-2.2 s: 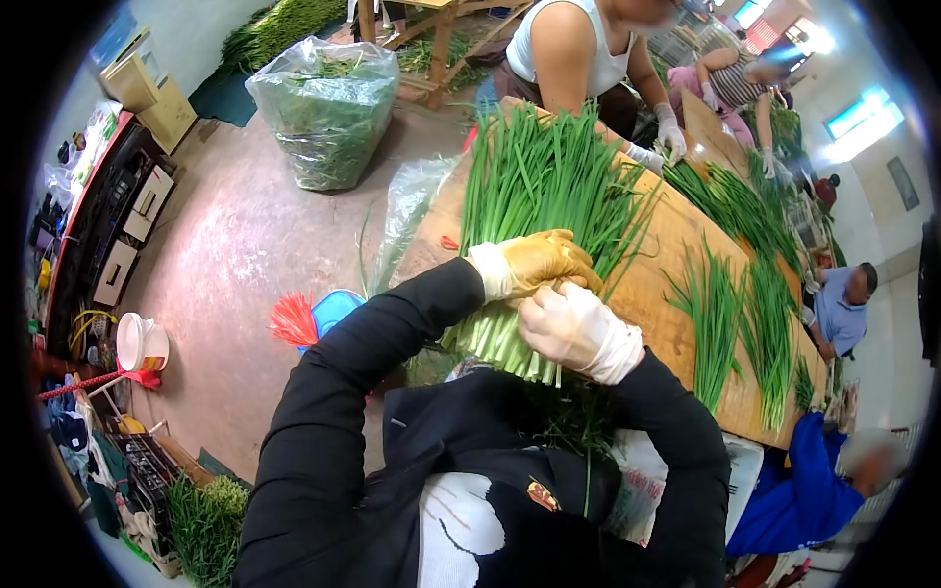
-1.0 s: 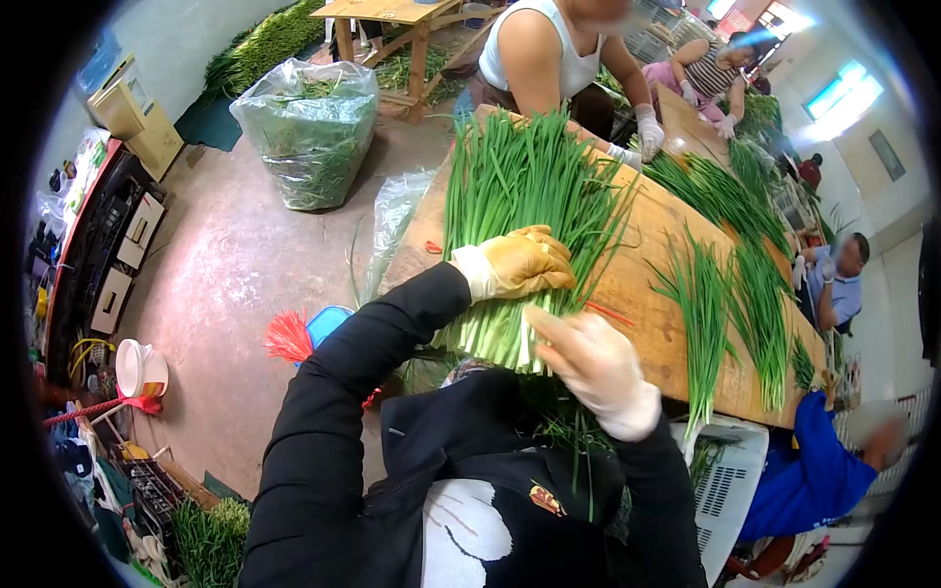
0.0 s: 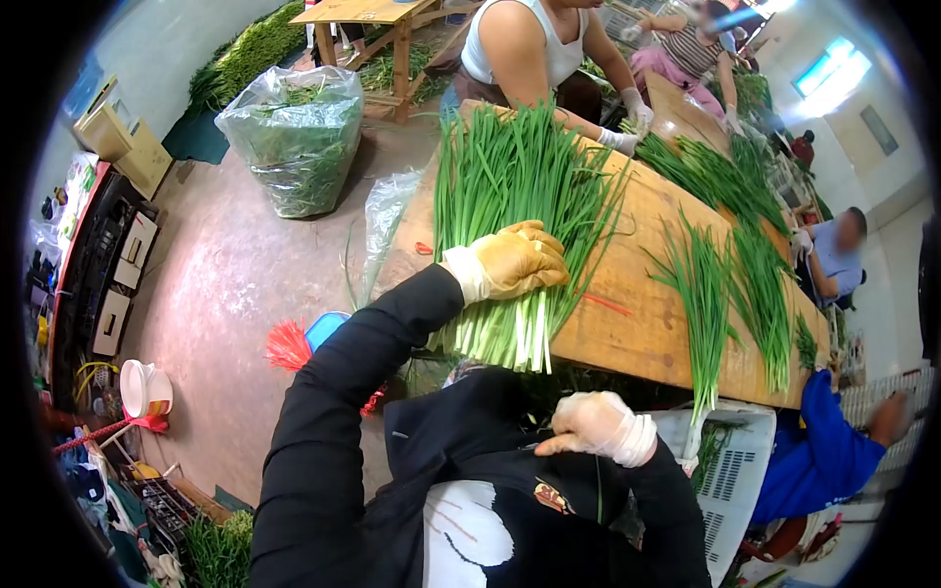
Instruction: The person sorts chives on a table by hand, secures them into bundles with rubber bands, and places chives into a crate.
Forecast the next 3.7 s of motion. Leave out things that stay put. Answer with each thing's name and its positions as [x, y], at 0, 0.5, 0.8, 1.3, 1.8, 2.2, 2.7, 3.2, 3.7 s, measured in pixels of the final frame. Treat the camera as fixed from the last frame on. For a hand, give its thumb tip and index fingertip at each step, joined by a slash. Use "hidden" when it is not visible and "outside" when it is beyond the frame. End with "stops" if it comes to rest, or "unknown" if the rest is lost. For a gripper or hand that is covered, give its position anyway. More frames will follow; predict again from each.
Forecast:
red plastic tie string: [603, 303] [603, 303] [603, 303] [603, 303] [603, 303] [588, 291] [588, 276] [585, 255] [585, 263]
left hand: [554, 283]/[563, 282] [556, 286]/[565, 280] [552, 288]/[559, 282] [555, 282]/[562, 278] [566, 295]/[564, 285] [567, 301]/[571, 290] [587, 275]/[591, 271] [419, 242]/[420, 227] [425, 250]/[424, 242]
right hand: [543, 450]/[561, 433] [498, 326]/[507, 321] [478, 329]/[484, 334] [522, 463]/[527, 449] [613, 299]/[623, 287] [590, 299]/[591, 310] [565, 278]/[570, 264] [573, 271]/[570, 271] [578, 277]/[577, 270]

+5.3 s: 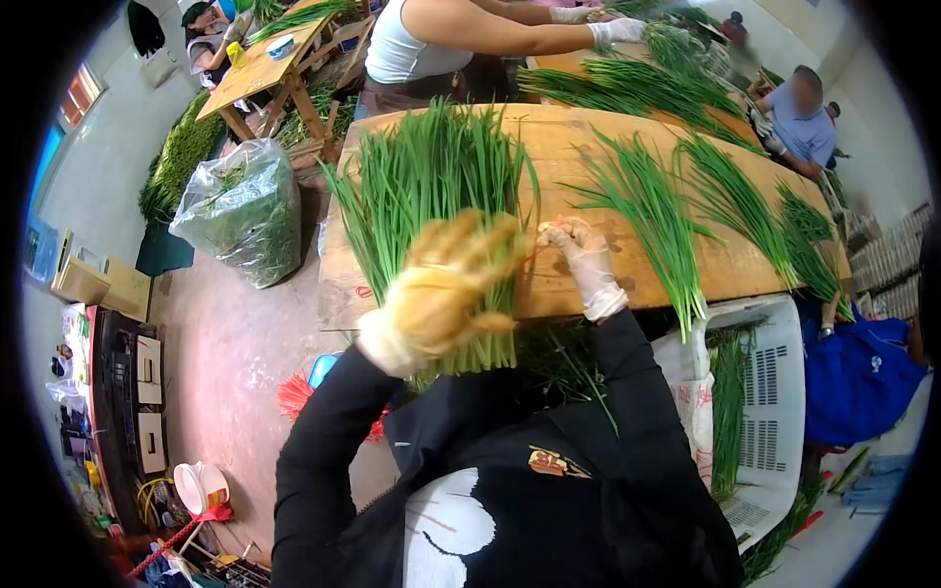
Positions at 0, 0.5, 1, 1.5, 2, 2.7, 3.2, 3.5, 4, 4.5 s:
small bunch of chives: [657, 228] [657, 228] [662, 231] [629, 259] [627, 268] [611, 266] [609, 242] [615, 250] [630, 258] [607, 239]
red plastic tie string: [538, 240] [550, 271] stops
left hand: [513, 327]/[523, 246] [518, 326]/[528, 279] [671, 367]/[663, 319] [619, 329]/[619, 327] [623, 330]/[623, 329] [606, 325]/[612, 329] [627, 302]/[632, 312] [634, 296]/[637, 307] [659, 323]/[665, 325] [649, 302]/[644, 297]
right hand: [551, 230]/[548, 240] [610, 286]/[623, 270] [682, 303]/[687, 299] [682, 342]/[661, 358] [630, 342]/[615, 352] [634, 350]/[620, 354] [661, 311]/[643, 324] [638, 351]/[633, 360] [663, 348]/[643, 360] [648, 370]/[653, 380]

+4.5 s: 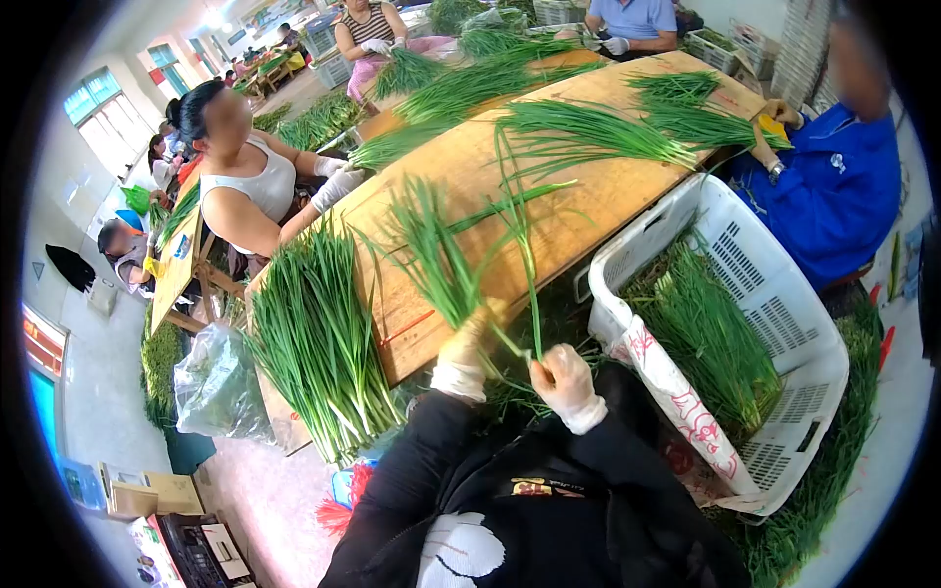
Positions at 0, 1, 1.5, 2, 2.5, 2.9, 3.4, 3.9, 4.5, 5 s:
small bunch of chives: [444, 268] [479, 243] [414, 243] [396, 263] [453, 261] [440, 265] [507, 261] [440, 119] [397, 161] [427, 196]
left hand: [481, 307]/[488, 301] [502, 287]/[515, 287] [459, 267]/[462, 265] [425, 279]/[441, 275] [491, 294]/[499, 287] [475, 303]/[479, 290] [528, 375]/[521, 370] [473, 212]/[442, 189] [471, 209]/[461, 187] [463, 213]/[442, 183]
right hand: [531, 364]/[544, 369] [502, 310]/[506, 320] [553, 329]/[552, 324] [532, 234]/[534, 240] [519, 324]/[518, 342] [551, 347]/[556, 338] [475, 274]/[463, 259] [388, 166]/[386, 123] [457, 252]/[466, 235] [456, 274]/[455, 263]

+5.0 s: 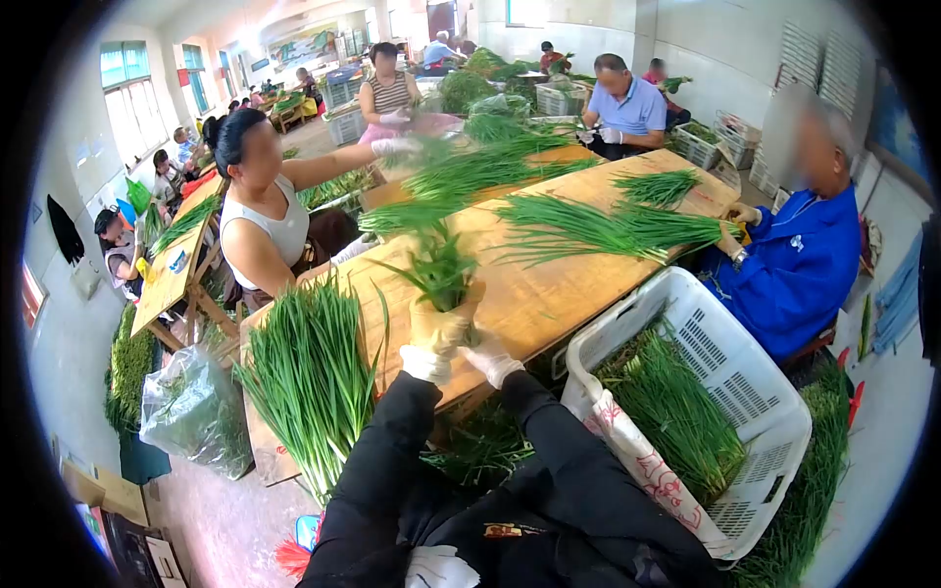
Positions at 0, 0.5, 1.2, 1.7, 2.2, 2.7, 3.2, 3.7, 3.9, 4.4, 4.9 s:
small bunch of chives: [443, 272] [469, 266] [491, 367] [483, 350] [257, 355] [286, 403] hidden hidden hidden hidden hidden
red plastic tie string: [399, 386] [399, 386] [399, 386] [399, 386] [399, 386] [399, 386] [399, 386] [399, 386] [399, 386] [371, 394] [375, 392]
left hand: [480, 290]/[464, 264] [474, 256]/[464, 241] [522, 407]/[530, 406] [516, 417]/[512, 416] [312, 412]/[308, 395] [235, 435]/[231, 419] [315, 434]/[313, 419] [318, 411]/[311, 394] [329, 406]/[321, 388] [361, 411]/[360, 393] [356, 406]/[358, 399]
right hand: [453, 343]/[453, 333] [463, 388]/[452, 399] [495, 456]/[500, 470] [510, 460]/[502, 443] [229, 351]/[231, 324] [251, 382]/[255, 376] [262, 372]/[270, 362] [398, 364]/[393, 344] [400, 391]/[390, 369] [353, 402]/[365, 402] [359, 406]/[352, 385]

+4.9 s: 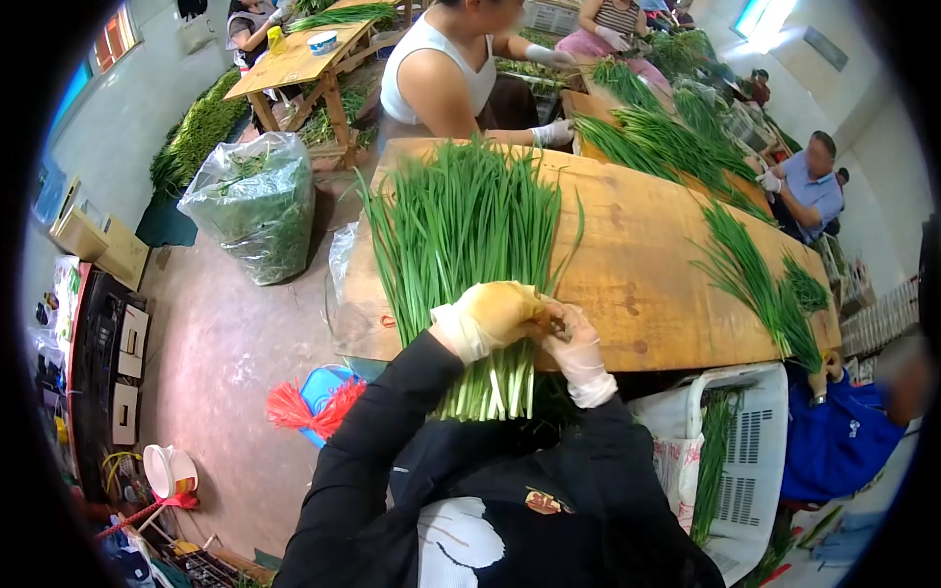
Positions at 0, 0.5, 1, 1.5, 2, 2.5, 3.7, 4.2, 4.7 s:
large bunch of chives: [468, 265] [468, 265] [468, 265] [468, 265] [468, 265] [525, 267] [538, 291] stops
red plastic tie string: [550, 320] [546, 305] [544, 300] [544, 297] [542, 301] hidden [483, 295] stops
left hand: [538, 333]/[545, 327] [362, 243]/[360, 226] [390, 325]/[383, 308] [388, 319]/[385, 309] [393, 305]/[390, 299] [467, 269]/[474, 264] [475, 306]/[472, 291] [476, 304]/[468, 284] [482, 302]/[478, 292]
right hand: [534, 331]/[542, 304] [538, 322]/[543, 317] [540, 317]/[540, 313] [536, 318]/[537, 308] [538, 314]/[539, 307] [506, 319]/[506, 319] [491, 304]/[498, 302] [496, 305]/[492, 299] [495, 306]/[491, 297]

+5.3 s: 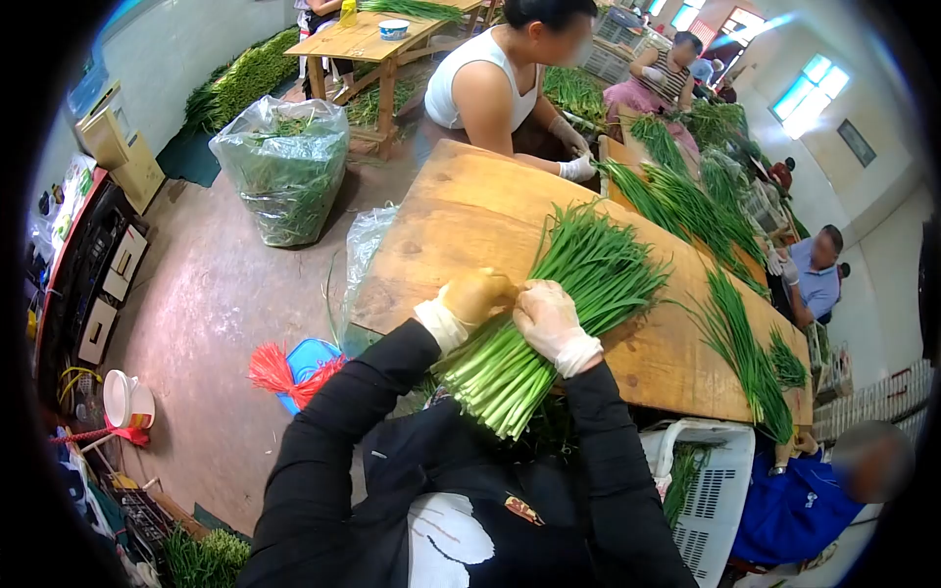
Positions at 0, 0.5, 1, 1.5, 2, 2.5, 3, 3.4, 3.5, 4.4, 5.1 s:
large bunch of chives: [553, 312] [567, 305] [558, 303] [567, 297] [578, 297] [562, 303] [591, 309] [669, 184] [636, 206] [641, 219] [615, 206]
red plastic tie string: [518, 290] [529, 308] [540, 328] [528, 299] [548, 309] [540, 329] [548, 373] [559, 355] [562, 350] [581, 318] [558, 312]
left hand: [504, 306]/[515, 294] [535, 303]/[551, 292] [524, 286]/[475, 206] [517, 350]/[507, 283] [546, 338]/[550, 321] [532, 308]/[514, 283] [568, 351]/[581, 306] [616, 292]/[629, 267] [564, 306]/[571, 295] [585, 348]/[591, 301] [554, 344]/[561, 299]
right hand: [519, 313]/[520, 308] [542, 318]/[544, 259] [531, 296]/[533, 290] [543, 332]/[543, 319] [557, 341]/[561, 333] [572, 363]/[562, 354] [592, 337]/[582, 324] [661, 299]/[706, 253] [620, 324]/[659, 280] [568, 351]/[586, 293] [589, 303]/[568, 290]

